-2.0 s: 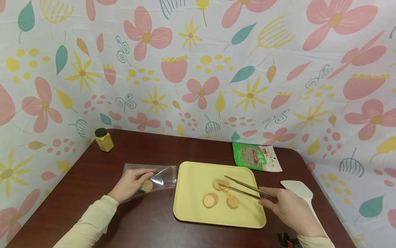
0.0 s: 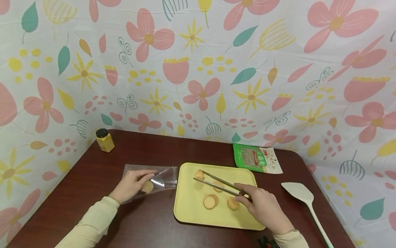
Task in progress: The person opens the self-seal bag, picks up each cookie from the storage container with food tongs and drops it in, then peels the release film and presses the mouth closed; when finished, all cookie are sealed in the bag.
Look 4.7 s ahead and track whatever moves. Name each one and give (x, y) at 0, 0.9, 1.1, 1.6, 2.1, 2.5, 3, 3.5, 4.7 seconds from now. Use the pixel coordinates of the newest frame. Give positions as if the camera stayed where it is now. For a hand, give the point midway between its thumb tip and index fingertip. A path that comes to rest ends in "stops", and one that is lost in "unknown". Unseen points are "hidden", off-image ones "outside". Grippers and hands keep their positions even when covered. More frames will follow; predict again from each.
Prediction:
metal food tongs: (222, 185) (202, 184) (198, 185) (194, 186) (190, 187) (187, 187) (184, 185) (181, 185) (174, 183)
flower-shaped cookie: (199, 176) (178, 177) (175, 178) (171, 180) (168, 181) (164, 181) (162, 181) (158, 181) (150, 182)
right hand: (239, 192) (219, 190) (216, 190) (211, 191) (207, 191) (203, 190) (201, 189) (197, 188) (189, 186)

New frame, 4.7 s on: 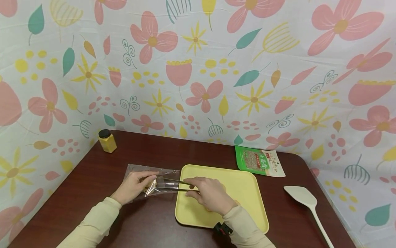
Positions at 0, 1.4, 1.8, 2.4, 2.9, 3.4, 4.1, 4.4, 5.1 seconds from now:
metal food tongs: (175, 185) (172, 187) (172, 187) (178, 187) (185, 187) (196, 184) (235, 190) (244, 193) (245, 198)
right hand: (191, 188) (185, 188) (185, 188) (190, 190) (199, 189) (214, 188) (252, 195) (260, 197) (262, 200)

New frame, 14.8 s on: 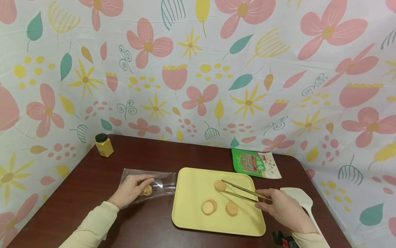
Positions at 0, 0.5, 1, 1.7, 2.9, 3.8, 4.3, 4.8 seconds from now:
metal food tongs: (245, 193) (246, 193) (245, 193) (228, 187) (204, 189) (194, 188) (189, 188) (184, 188)
round flat cookie: (220, 185) (221, 186) (219, 187) (200, 179) (179, 182) (168, 183) (162, 184) (158, 184)
right hand: (260, 200) (260, 200) (260, 200) (243, 194) (223, 195) (210, 193) (205, 192) (199, 191)

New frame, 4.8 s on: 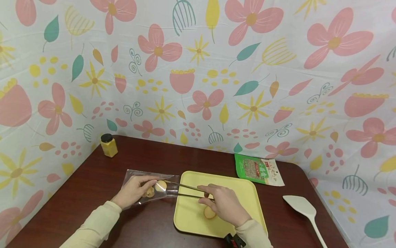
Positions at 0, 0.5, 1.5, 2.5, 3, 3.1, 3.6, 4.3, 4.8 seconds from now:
metal food tongs: (187, 191) (184, 190) (179, 190) (178, 189) (181, 190) (181, 190) (188, 190) (203, 189) (215, 190)
round flat cookie: (161, 186) (156, 187) (152, 188) (152, 187) (159, 190) stops
right hand: (202, 195) (198, 194) (193, 192) (192, 191) (195, 192) (195, 192) (200, 192) (219, 195) (232, 198)

